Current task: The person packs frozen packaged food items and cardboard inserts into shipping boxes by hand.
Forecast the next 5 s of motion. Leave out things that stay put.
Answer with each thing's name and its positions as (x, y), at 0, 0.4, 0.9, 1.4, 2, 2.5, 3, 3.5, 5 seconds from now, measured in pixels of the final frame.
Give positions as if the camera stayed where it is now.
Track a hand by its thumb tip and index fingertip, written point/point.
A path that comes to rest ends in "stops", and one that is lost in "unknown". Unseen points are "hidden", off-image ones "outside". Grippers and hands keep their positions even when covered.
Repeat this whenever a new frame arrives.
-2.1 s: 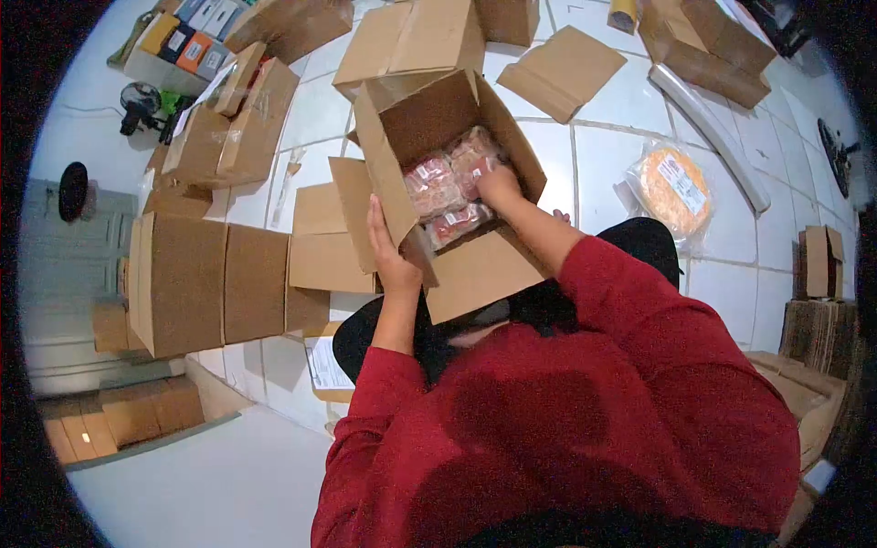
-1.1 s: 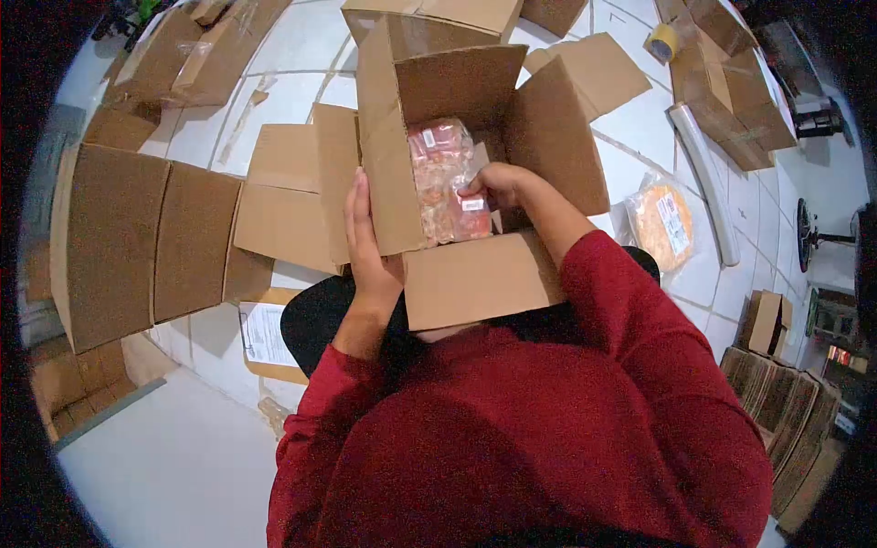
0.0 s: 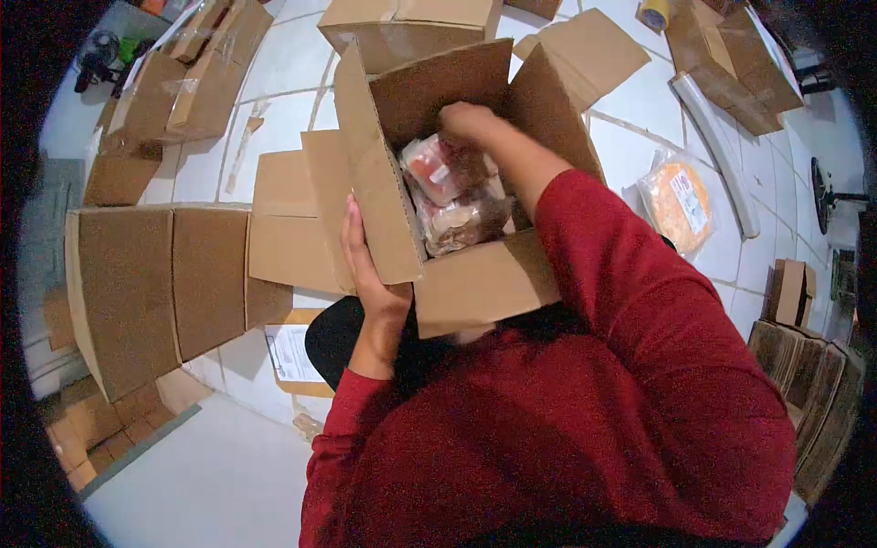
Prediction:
folded cardboard insert sheet: (375, 171) (380, 168) (373, 170) (375, 169) (377, 168) (336, 193) stops
clear bag of frozen food: (466, 222) (466, 222) (454, 222) (461, 221) (467, 223) (477, 235) (458, 256) (422, 302) (411, 337)
clear bag of frozen food: (444, 164) (437, 154) (442, 154) (442, 154) (442, 154) (442, 154) (441, 155) (440, 155) (402, 264)
left hand: (400, 238)/(353, 204) (395, 236)/(351, 204) (394, 238)/(349, 204) (388, 238)/(352, 202) (385, 239)/(353, 203) (318, 301)/(252, 306) (420, 231)/(415, 214) (409, 291)/(412, 258) (363, 360)/(369, 320)
right hand: (449, 147)/(452, 139) (466, 167)/(452, 139) (487, 234)/(472, 210) (470, 183)/(474, 195) (468, 181)/(481, 198) (463, 191)/(464, 191) (503, 149)/(480, 170) (450, 151)/(468, 150) (490, 186)/(502, 176)

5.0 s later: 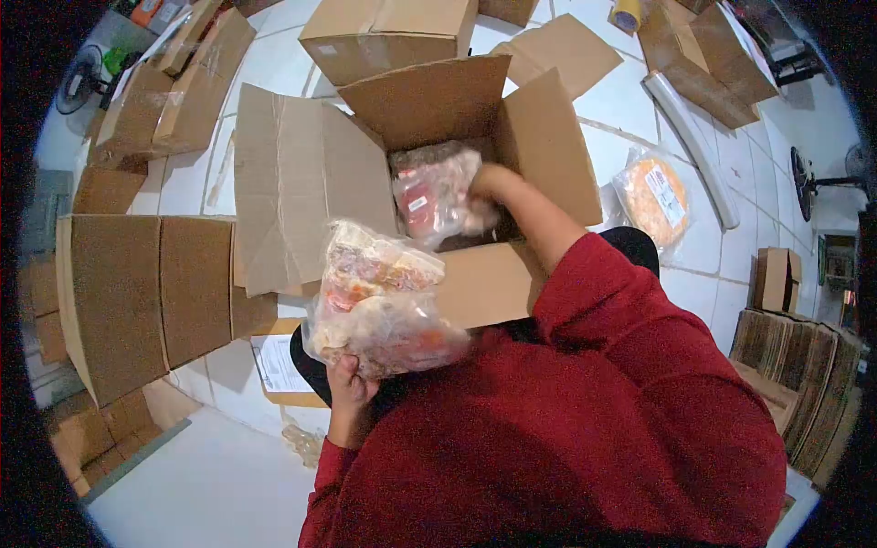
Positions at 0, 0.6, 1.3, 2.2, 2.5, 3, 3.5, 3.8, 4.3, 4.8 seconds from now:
folded cardboard insert sheet: (308, 185) (308, 185) (308, 185) (308, 185) (308, 185) (308, 185) (308, 185) (408, 155) (460, 160) (438, 168)
clear bag of frozen food: (391, 333) (415, 306) (432, 325) (426, 196) (449, 210) (456, 212) (470, 212) (478, 221) hidden hidden
clear bag of frozen food: (381, 264) (405, 235) (476, 218) (446, 147) (435, 146) (433, 155) (449, 157) (467, 166) hidden hidden
clear bag of frozen food: (444, 200) (433, 187) hidden (477, 213) hidden hidden hidden hidden hidden hidden
left hand: (345, 359)/(351, 322) (375, 334)/(368, 298) (418, 358)/(394, 323) (400, 207)/(391, 208) (415, 181)/(399, 171) (435, 196)/(415, 177) (457, 228)/(442, 203) (367, 165)/(364, 146) (483, 183)/(458, 132) (473, 184)/(449, 139)
right hand: (467, 191)/(479, 181) (443, 182)/(433, 165) (485, 226)/(492, 187) (460, 148)/(471, 154) (455, 144)/(465, 140) (444, 150)/(470, 143) (470, 156)/(475, 138) (501, 112)/(488, 104) (480, 150)/(513, 116) (460, 158)/(484, 132)

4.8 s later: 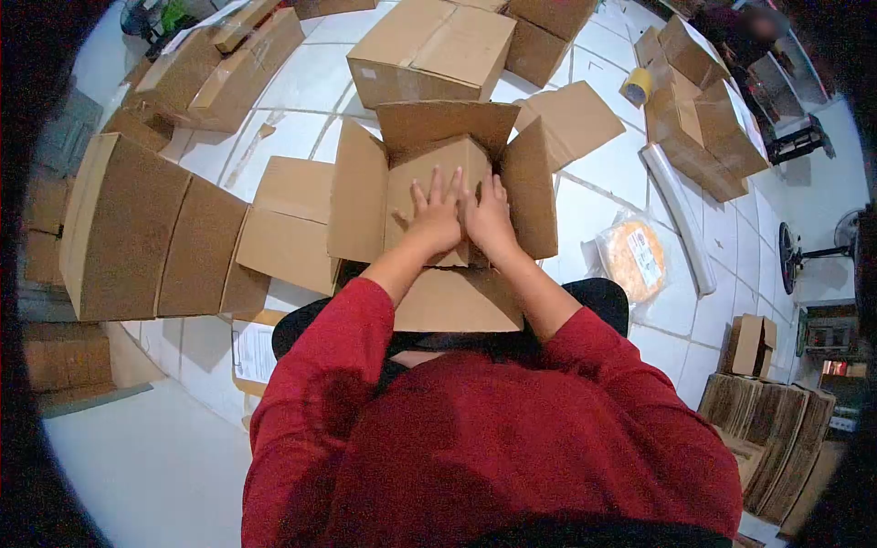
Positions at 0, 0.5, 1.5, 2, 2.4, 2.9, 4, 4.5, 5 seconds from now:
folded cardboard insert sheet: (444, 196) (441, 211) (444, 206) (453, 215) stops
left hand: (471, 216)/(458, 174) (454, 217)/(444, 183) (455, 227)/(431, 184) (444, 323)/(450, 270) (457, 311)/(481, 287) (454, 293)/(471, 272) (452, 231)/(446, 186) (415, 167)/(413, 134) (501, 317)/(509, 279)
right hand: (465, 191)/(488, 173) (465, 205)/(473, 189) (462, 218)/(473, 187) (605, 301)/(614, 279) outside/(652, 540) outside (574, 267)/(577, 236) (591, 244)/(601, 225) (633, 281)/(641, 296)

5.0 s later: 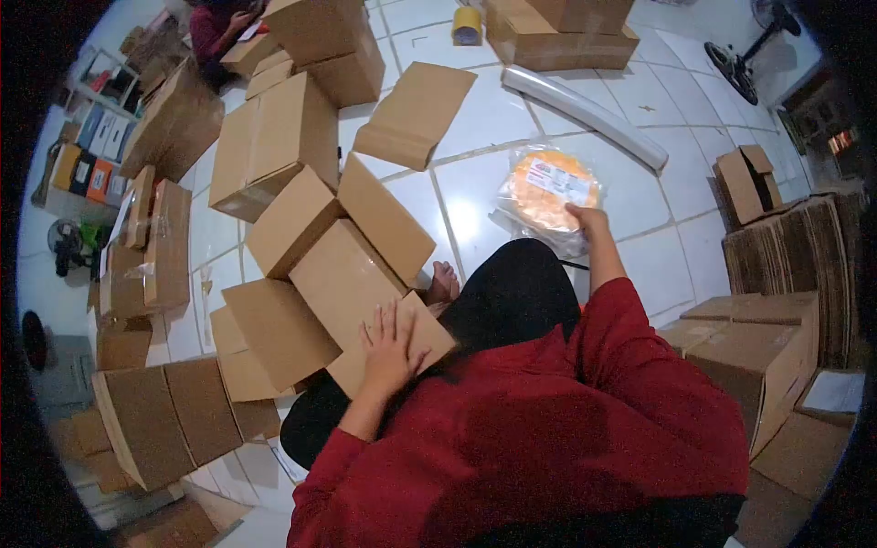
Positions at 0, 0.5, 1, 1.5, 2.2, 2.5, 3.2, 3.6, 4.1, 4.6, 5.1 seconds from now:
round frozen pizza in plastic wrap: (552, 190) (555, 191) (524, 134) (331, 268) (338, 279) (342, 283) (343, 279) (341, 278) (339, 277) hidden hidden
round frozen pizza in plastic wrap: hidden hidden (539, 208) (539, 208) (539, 208) (539, 208) (539, 208) (550, 196) (479, 119) (300, 311) (313, 294)
left hand: (418, 343)/(404, 308) (385, 359)/(371, 330) (336, 301)/(335, 278) (287, 290)/(288, 283) (326, 279)/(299, 258) (327, 282)/(308, 261) (314, 287)/(289, 272) (324, 310)/(291, 307) (320, 315)/(293, 312) (266, 330)/(251, 320) (310, 297)/(282, 283)
right hand: (571, 209)/(593, 215) (582, 202)/(588, 206) (563, 138)/(575, 108) (346, 256)/(354, 229) (319, 268)/(303, 240) (329, 272)/(318, 246) (401, 207)/(398, 194) (572, 205)/(581, 213) (532, 125)/(541, 97) (339, 266)/(337, 225) (332, 268)/(321, 242)

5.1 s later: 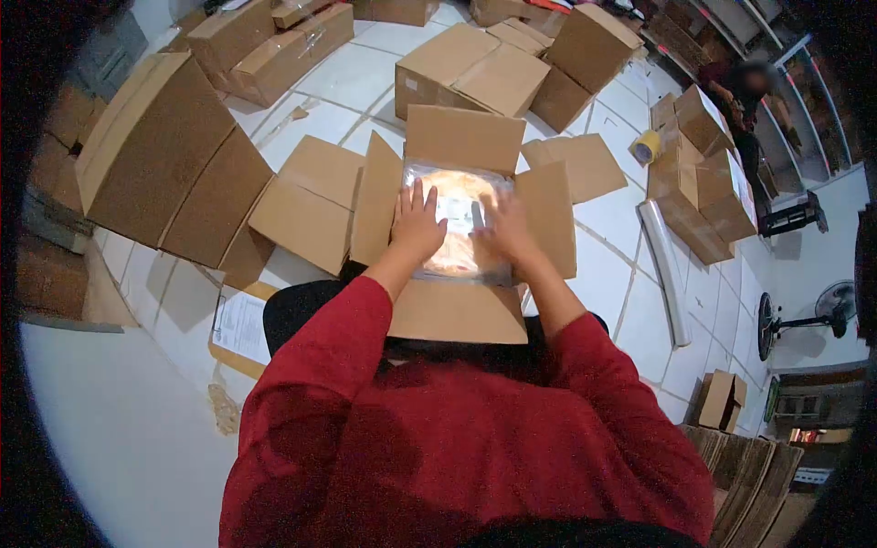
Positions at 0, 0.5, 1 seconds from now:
left hand: (442, 217)/(430, 184) (450, 226)/(452, 197) (455, 233)/(463, 209)
right hand: (488, 217)/(495, 191) (467, 246)/(472, 213) (492, 136)/(502, 119)

